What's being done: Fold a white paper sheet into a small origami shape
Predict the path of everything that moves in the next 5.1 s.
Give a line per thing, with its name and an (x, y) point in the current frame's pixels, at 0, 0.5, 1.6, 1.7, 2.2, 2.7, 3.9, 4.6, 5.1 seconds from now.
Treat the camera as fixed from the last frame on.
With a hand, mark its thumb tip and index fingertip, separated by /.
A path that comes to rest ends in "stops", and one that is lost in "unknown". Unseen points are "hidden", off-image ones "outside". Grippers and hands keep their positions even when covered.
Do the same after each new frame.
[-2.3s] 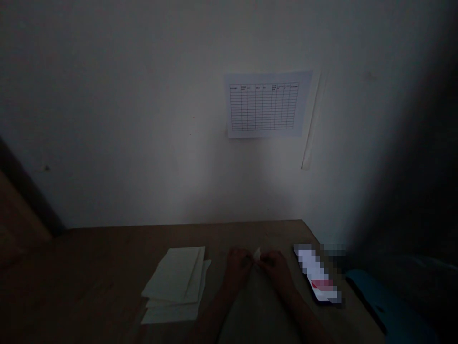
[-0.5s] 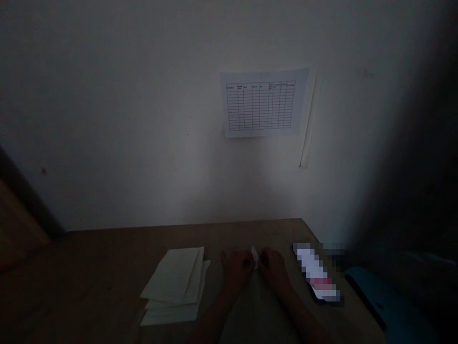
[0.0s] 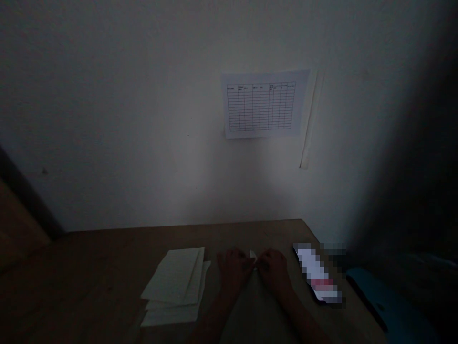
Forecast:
left hand: (254, 264)/(254, 261) (252, 266)/(253, 255) (252, 264)/(253, 262) (252, 265)/(254, 264) (252, 266)/(254, 262) (252, 267)/(252, 251) (250, 268)/(251, 254) (251, 266)/(253, 259) (254, 268)/(255, 261)

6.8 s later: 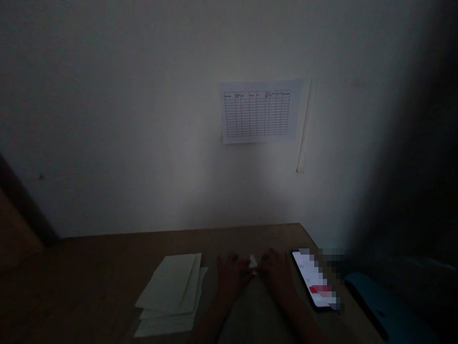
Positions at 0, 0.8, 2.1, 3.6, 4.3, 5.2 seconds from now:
small folded white origami paper: (253, 265) (253, 264) (253, 265) (255, 265) (254, 265) (261, 258)
left hand: (253, 274)/(254, 270) (251, 277)/(253, 271) (250, 274)/(251, 269) (252, 275)/(256, 270) (253, 275)/(248, 257) (250, 272)/(247, 259)
right hand: (261, 270)/(255, 269) (261, 272)/(258, 269) (261, 273)/(255, 269) (260, 273)/(258, 260) (262, 273)/(259, 266) (264, 266)/(265, 268)

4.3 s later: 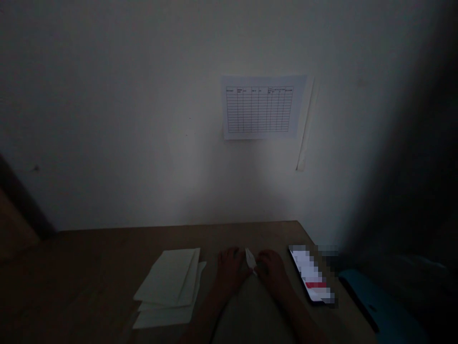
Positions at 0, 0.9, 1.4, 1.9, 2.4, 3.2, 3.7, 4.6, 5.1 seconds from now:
small folded white origami paper: (251, 261) (258, 255) (251, 258) (251, 264) stops
left hand: (250, 270)/(245, 253) (247, 268)/(245, 255) (249, 266)/(250, 255) (249, 269)/(250, 255) (248, 270)/(248, 258) (247, 267)/(248, 262) (248, 273)/(250, 269) stops

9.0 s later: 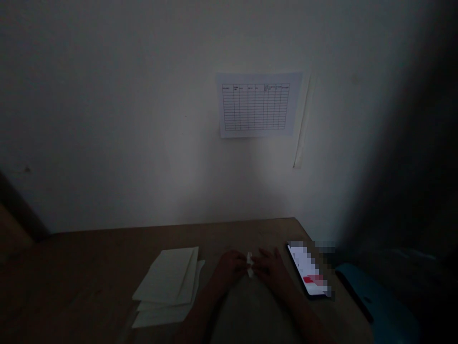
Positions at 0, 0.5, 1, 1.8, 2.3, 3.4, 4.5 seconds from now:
left hand: (248, 272)/(251, 269) (247, 269)/(251, 269) (248, 272)/(250, 269) (247, 270)/(252, 267) (246, 269)/(251, 268) (247, 266)/(249, 265) (250, 263)/(253, 260)
right hand: (256, 272)/(250, 269) (257, 271)/(249, 268) (257, 270)/(251, 267) (257, 272)/(251, 268) (258, 270)/(252, 268) (255, 267)/(253, 263) (260, 264)/(257, 260)

